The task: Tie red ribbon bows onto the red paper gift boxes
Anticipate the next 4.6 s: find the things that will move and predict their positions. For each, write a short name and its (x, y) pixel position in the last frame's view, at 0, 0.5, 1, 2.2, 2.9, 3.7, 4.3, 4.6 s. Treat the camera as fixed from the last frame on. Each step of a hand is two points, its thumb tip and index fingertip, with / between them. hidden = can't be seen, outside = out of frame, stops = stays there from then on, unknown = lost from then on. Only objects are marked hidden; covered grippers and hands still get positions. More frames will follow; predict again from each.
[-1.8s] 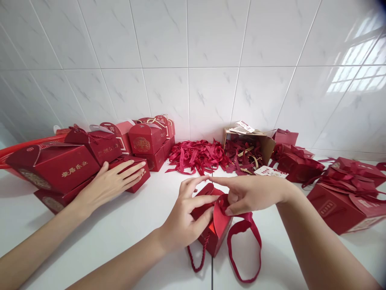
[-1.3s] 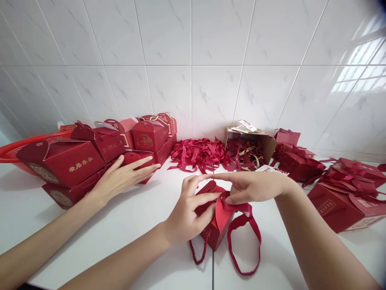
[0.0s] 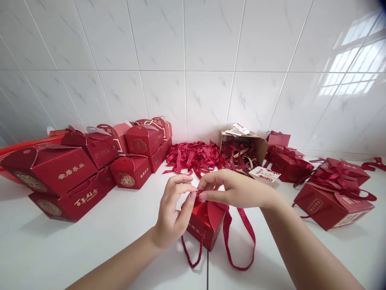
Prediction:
small red gift box with rope handle: (205, 219) (206, 219) (210, 221) (211, 215) (204, 201) (207, 211) stops
red satin ribbon: (243, 219) (239, 210) (244, 226) (235, 208) (232, 207) (221, 160) (221, 131) (225, 128)
left hand: (191, 193)/(196, 192) (190, 183)/(191, 183) (192, 186)/(193, 186) (202, 195)/(198, 197) (180, 180)/(178, 181) (175, 156)/(183, 156) (215, 135)/(224, 150) (224, 135)/(223, 166)
right hand: (202, 197)/(198, 199) (218, 175)/(221, 187) (204, 189)/(207, 199) (219, 205)/(243, 198) (235, 210)/(222, 206) (225, 142)/(215, 144) (232, 136)/(226, 145) (235, 142)/(223, 144)

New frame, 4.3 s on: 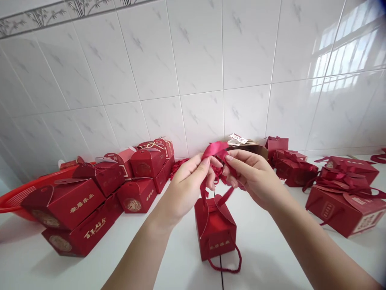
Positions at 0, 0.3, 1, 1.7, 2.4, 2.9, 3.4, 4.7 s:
small red gift box with rope handle: (215, 228) (215, 228) (215, 228) (215, 228) (210, 238) (216, 261) (220, 259) (223, 253)
red satin ribbon: (215, 151) (219, 149) (220, 170) (211, 164) (216, 198) (216, 213) (220, 215) (222, 217)
left hand: (210, 157)/(221, 169) (218, 157)/(221, 184) (211, 161)/(221, 177) (180, 174)/(181, 167) (199, 219)/(193, 211) (203, 244)/(194, 240) (190, 275)/(184, 276) (196, 255)/(200, 255)
right hand: (226, 155)/(222, 163) (228, 162)/(218, 164) (232, 165)/(222, 166) (239, 157)/(241, 160) (229, 222)/(223, 219) (236, 250)/(236, 233) (270, 241)/(284, 272) (260, 261)/(271, 268)

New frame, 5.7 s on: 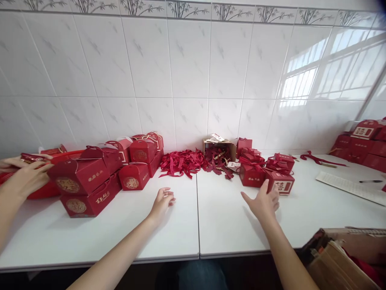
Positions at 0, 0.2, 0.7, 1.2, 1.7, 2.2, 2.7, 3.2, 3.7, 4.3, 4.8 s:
small red gift box with gold emblem: (134, 176) (134, 176) (134, 176) (135, 175) (137, 179) (149, 183) (217, 209) stops
red satin ribbon: hidden hidden hidden hidden hidden hidden hidden hidden (199, 172) (207, 171) (201, 170)
left hand: (172, 195)/(170, 190) (172, 199)/(170, 190) (157, 181)/(149, 169) (144, 179)/(115, 174) (137, 183)/(131, 180) (154, 192)/(141, 183) (188, 194)/(181, 182) (185, 174)/(180, 173) (199, 174)/(201, 169) (199, 175)/(200, 177) (185, 170)/(182, 174)
right hand: (242, 190)/(264, 179) (235, 192)/(242, 183) (254, 177)/(261, 171) (238, 181)/(244, 178) (238, 184)/(244, 179) (240, 189)/(245, 183) (243, 188)/(244, 187) (218, 173)/(218, 172) (200, 168)/(198, 174) (215, 164)/(216, 166) (225, 163)/(225, 167)

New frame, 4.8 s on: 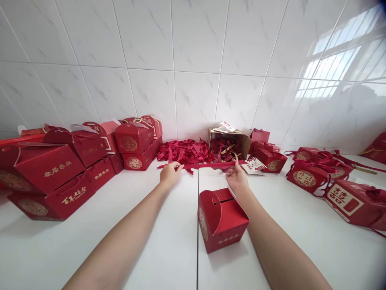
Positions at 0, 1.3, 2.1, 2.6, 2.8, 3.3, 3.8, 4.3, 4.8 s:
small red gift box with gold emblem: (222, 219) hidden (190, 159) (191, 158) (189, 158) (201, 161) (202, 167) stops
red satin ribbon: (205, 166) (215, 177) (212, 173) (211, 172) (210, 171) (219, 175) (220, 177) (213, 182) (216, 176)
right hand: (235, 160)/(236, 165) (262, 165)/(260, 167) (227, 164)/(229, 170) (218, 168)/(218, 168) (218, 168)/(219, 168) (217, 168)/(219, 172) (217, 168)/(219, 177) (213, 182)/(219, 189) (209, 183)/(215, 190)

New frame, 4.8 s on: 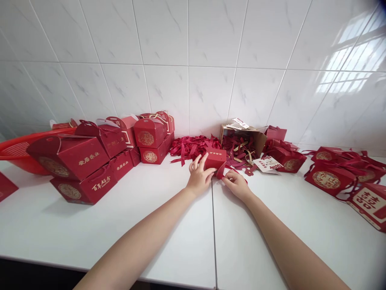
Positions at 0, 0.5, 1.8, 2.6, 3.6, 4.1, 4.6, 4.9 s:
red satin ribbon: (230, 172) (235, 173) (235, 173) (231, 173) (233, 174) (234, 174) (218, 179) (206, 172)
left hand: (211, 173)/(215, 171) (210, 172)/(214, 174) (211, 177)/(213, 177) (208, 175)/(208, 169) (206, 181)/(211, 176) (212, 181)/(213, 181) (203, 170)/(200, 171) (178, 162)/(175, 162)
right hand: (223, 178)/(229, 185) (220, 177)/(224, 185) (216, 178)/(212, 179) (209, 180)/(205, 182) (216, 181)/(214, 186) (217, 180)/(214, 184) (240, 170)/(237, 164) (228, 173)/(227, 163)

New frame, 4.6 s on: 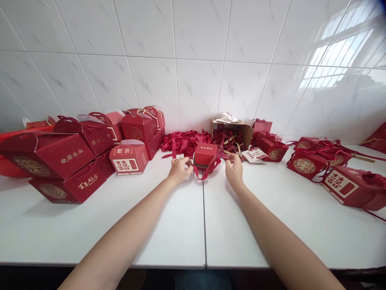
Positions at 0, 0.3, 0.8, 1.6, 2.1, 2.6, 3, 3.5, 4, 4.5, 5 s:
small red gift box with gold emblem: (205, 157) (202, 157) (194, 155) (201, 157) (206, 158) (205, 157) (200, 158) (204, 155) (203, 156) (203, 155) (208, 154)
red satin ribbon: (208, 171) (197, 165) (193, 165) (203, 169) (207, 168) (213, 167) (215, 169) (237, 171) (210, 166) (206, 167) (207, 167)
left hand: (194, 164)/(191, 165) (169, 157)/(165, 157) (172, 157)/(175, 149) (193, 165)/(189, 168) (194, 166)/(194, 169) (189, 163)/(187, 164) (186, 162)/(184, 160) (197, 171)/(197, 168) (189, 164)/(187, 162) (193, 166)/(192, 169) (197, 180)/(195, 181)
right hand: (229, 161)/(226, 156) (218, 165)/(216, 156) (204, 176)/(203, 160) (210, 168)/(212, 173) (211, 168)/(217, 174) (225, 155)/(228, 170) (235, 159)/(234, 163) (210, 171)/(211, 167) (219, 167)/(221, 167) (210, 170)/(212, 174) (215, 170)/(216, 167)

